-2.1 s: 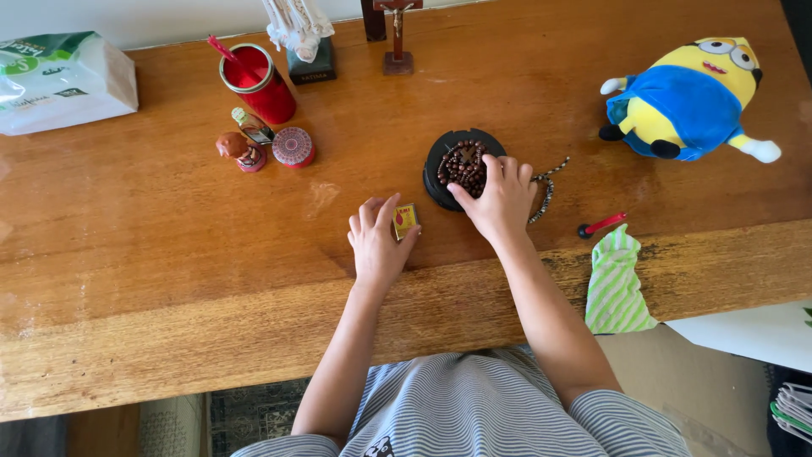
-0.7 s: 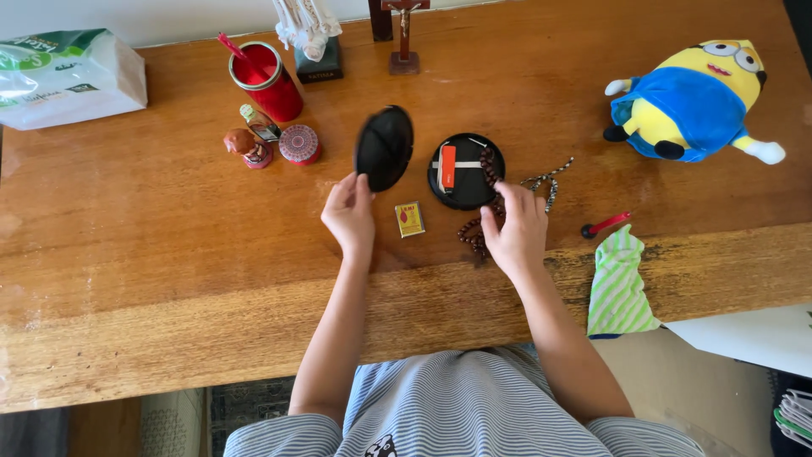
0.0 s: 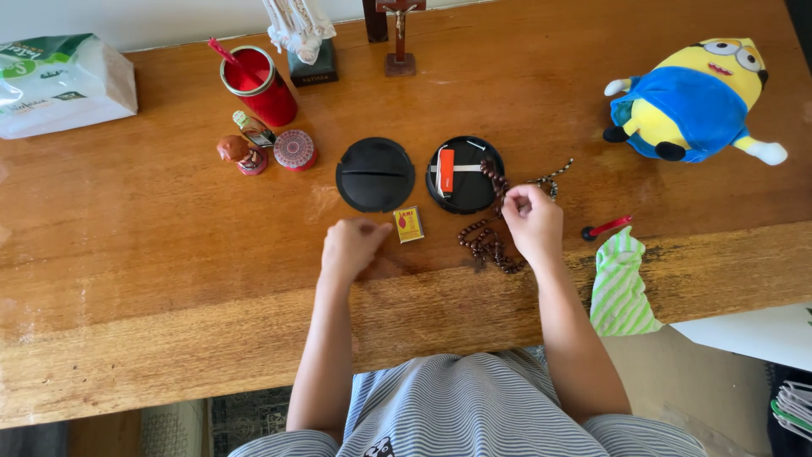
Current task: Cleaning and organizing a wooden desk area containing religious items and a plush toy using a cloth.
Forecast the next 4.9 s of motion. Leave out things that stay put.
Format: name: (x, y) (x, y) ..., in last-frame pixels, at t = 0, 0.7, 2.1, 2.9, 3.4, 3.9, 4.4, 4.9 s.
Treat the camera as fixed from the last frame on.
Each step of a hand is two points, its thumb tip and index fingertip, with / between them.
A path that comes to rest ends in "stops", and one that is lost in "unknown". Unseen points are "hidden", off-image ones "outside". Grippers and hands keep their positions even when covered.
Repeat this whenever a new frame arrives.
round black lid: (376, 174) (376, 174) (376, 174) (376, 174) (363, 182) (362, 188) (370, 200) (421, 212)
yellow matchbox: (407, 225) (418, 217) (470, 156) stops
black and white bead bracelet: (548, 185) (548, 185) (525, 212) (504, 195) stops
left hand: (389, 226)/(376, 229) (423, 236)/(401, 211) (479, 178)/(460, 151) (345, 200)/(327, 185) (342, 211)/(333, 184) (352, 201)/(347, 185) (351, 202)/(341, 185) (353, 191)/(358, 181)
right hand: (507, 201)/(511, 195) (486, 192)/(488, 180) (543, 202)/(539, 191) (469, 201)/(466, 192) (377, 192)/(374, 182) (372, 203)/(376, 179) (388, 192)/(399, 156) (448, 222)/(448, 224)

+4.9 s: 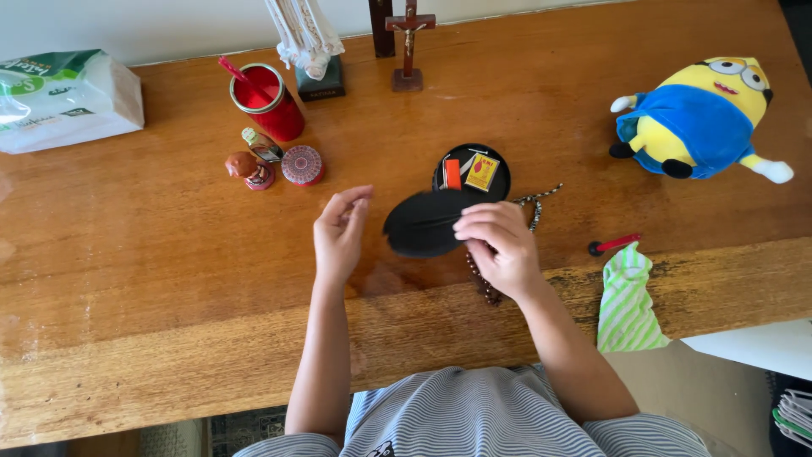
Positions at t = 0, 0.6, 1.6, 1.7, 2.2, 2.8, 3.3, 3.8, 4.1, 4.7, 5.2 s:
round black lid: (434, 223) (473, 178) (470, 175) (470, 175) (460, 177) (436, 150) (440, 147) (440, 149) (440, 151) (444, 157) (471, 179)
black and white bead bracelet: (534, 209) (534, 209) (533, 196) (531, 189) (526, 180) (486, 187) (493, 185) (490, 187) (492, 185) (488, 190) hidden
left hand: (363, 202)/(367, 192) (464, 191)/(465, 167) (435, 182)/(422, 154) (432, 183)/(416, 161) (426, 175)/(423, 174) (404, 170)/(406, 168) (408, 169)/(411, 169) (407, 170)/(410, 170) (408, 171)/(410, 170) (409, 174)/(411, 172) (440, 181)/(432, 179)
right hand: (461, 233)/(461, 236) (494, 212)/(490, 209) (546, 189)/(552, 185) (548, 184)/(555, 182) (541, 173)/(548, 170) (498, 173)/(497, 161) (478, 217)/(479, 185) (484, 195)/(485, 183) (483, 190)/(491, 152) (498, 163)/(496, 157) (507, 172)/(509, 154)

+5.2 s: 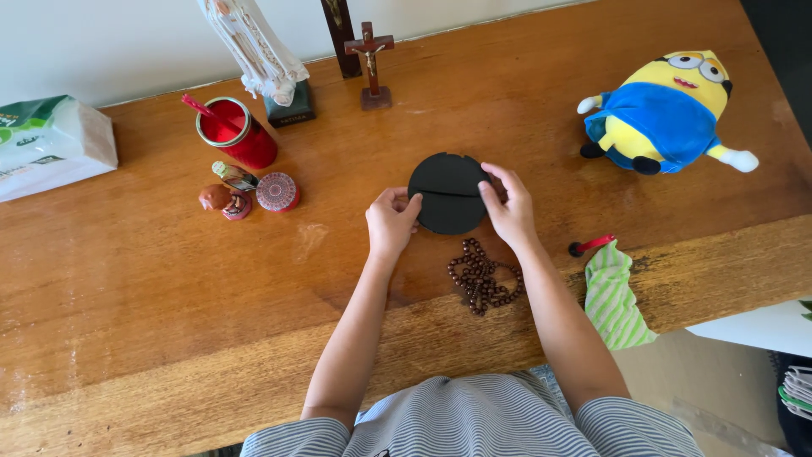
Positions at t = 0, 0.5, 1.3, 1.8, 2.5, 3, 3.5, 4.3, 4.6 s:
brown wooden bead rosary: (480, 277) (480, 277) (480, 277) (480, 277) (480, 277) (476, 285) (462, 275) (426, 269) (413, 270)
round black lid: (449, 193) (449, 191) (452, 197) (447, 189) (383, 158) stops
left hand: (419, 196)/(412, 195) (421, 195)/(411, 182) (409, 221)/(421, 212) (412, 208)/(394, 182) (416, 252)/(409, 233) (454, 276)/(446, 265) (456, 281)/(443, 271) (390, 258)/(391, 249) (391, 250)/(393, 243)
right hand: (485, 183)/(485, 166) (476, 184)/(482, 165) (499, 202)/(490, 197) (491, 188)/(491, 174) (480, 230)/(482, 199) (484, 262)/(488, 251) (503, 237)/(489, 232) (477, 226)/(484, 210) (408, 268)/(416, 237)

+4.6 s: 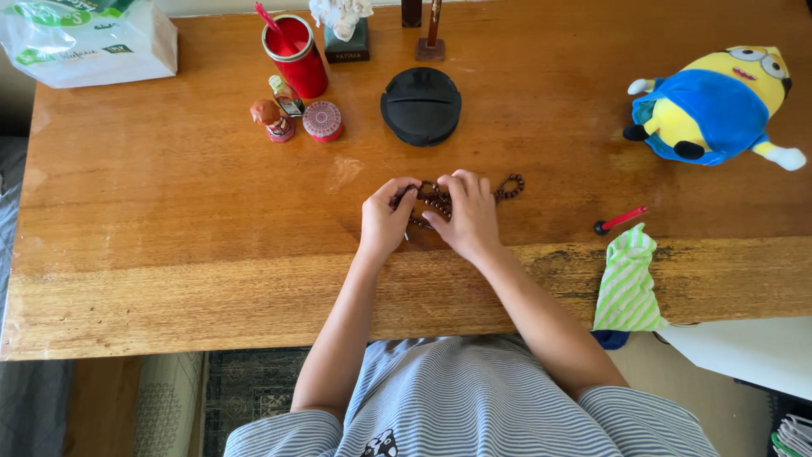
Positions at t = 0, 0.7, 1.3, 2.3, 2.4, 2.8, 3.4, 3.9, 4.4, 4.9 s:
brown wooden bead rosary: (436, 199) (460, 191) (496, 185) (462, 184) (452, 184) (460, 189) (430, 192) (423, 176) (435, 190) (434, 185)
left hand: (414, 190)/(417, 184) (407, 225)/(405, 210) (418, 217)/(416, 203) (426, 200)/(422, 183) (456, 210)/(442, 176) (452, 204)/(448, 197) (437, 184)/(425, 181) (432, 167)/(416, 169) (414, 174)/(408, 172) (430, 182)/(430, 180)
right hand: (427, 213)/(439, 182) (482, 171)/(487, 164) (431, 217)/(428, 203) (473, 162)/(469, 165) (468, 160)/(462, 162) (487, 152)/(482, 151) (464, 176)/(462, 163) (411, 212)/(411, 197) (462, 195)/(459, 179) (436, 190)/(449, 175)

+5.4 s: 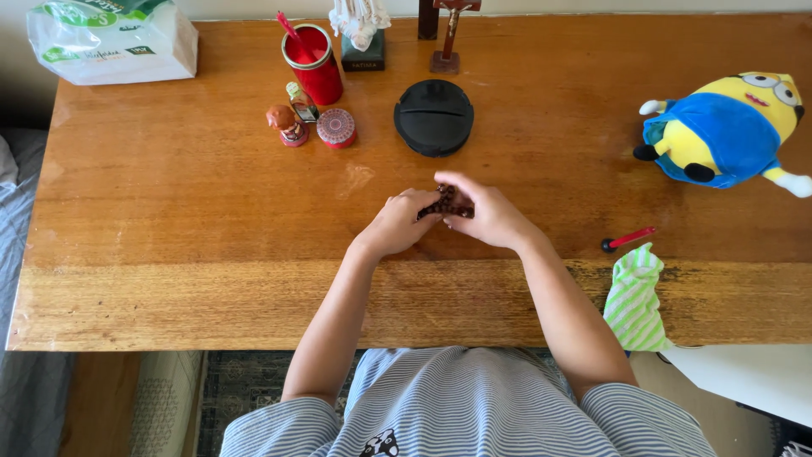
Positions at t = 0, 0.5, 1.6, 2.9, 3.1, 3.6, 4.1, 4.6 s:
brown wooden bead rosary: (445, 203) (433, 180) (433, 93) (416, 106) (417, 105) (422, 108) (424, 109) (393, 96)
left hand: (437, 219)/(442, 202) (420, 196)/(431, 174) (420, 114)/(414, 92) (395, 128)/(389, 109) (404, 132)/(398, 119) (402, 133)/(403, 123) (405, 132)/(404, 119) (398, 142)/(377, 121)
right hand: (446, 218)/(441, 174) (444, 189)/(440, 177) (446, 97)/(438, 91) (435, 107)/(433, 83) (430, 110)/(434, 89) (425, 127)/(438, 97) (426, 122)/(435, 91) (474, 116)/(487, 94)

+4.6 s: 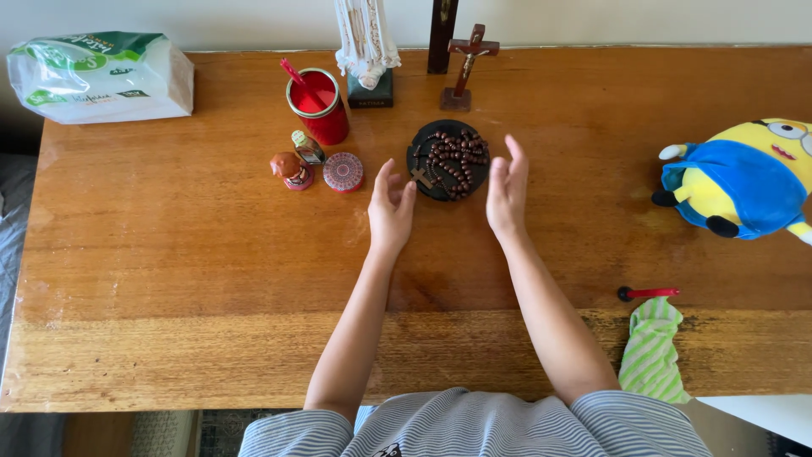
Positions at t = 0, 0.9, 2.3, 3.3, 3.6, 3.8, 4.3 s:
yellow and blue Minion plush toy: (741, 182) (741, 182) (741, 182) (758, 161) outside (792, 249) (464, 303)
left hand: (412, 184)/(389, 161) (410, 210)/(373, 181) (676, 187)/(665, 146) (699, 199)/(670, 149) (777, 257)/(726, 165) (732, 352)/(667, 239) (446, 353)/(401, 311)
right hand: (495, 162)/(507, 136) (477, 162)/(467, 149) (761, 216)/(792, 220) (756, 203)/outside outside (764, 324)/outside (486, 342)/(531, 284)

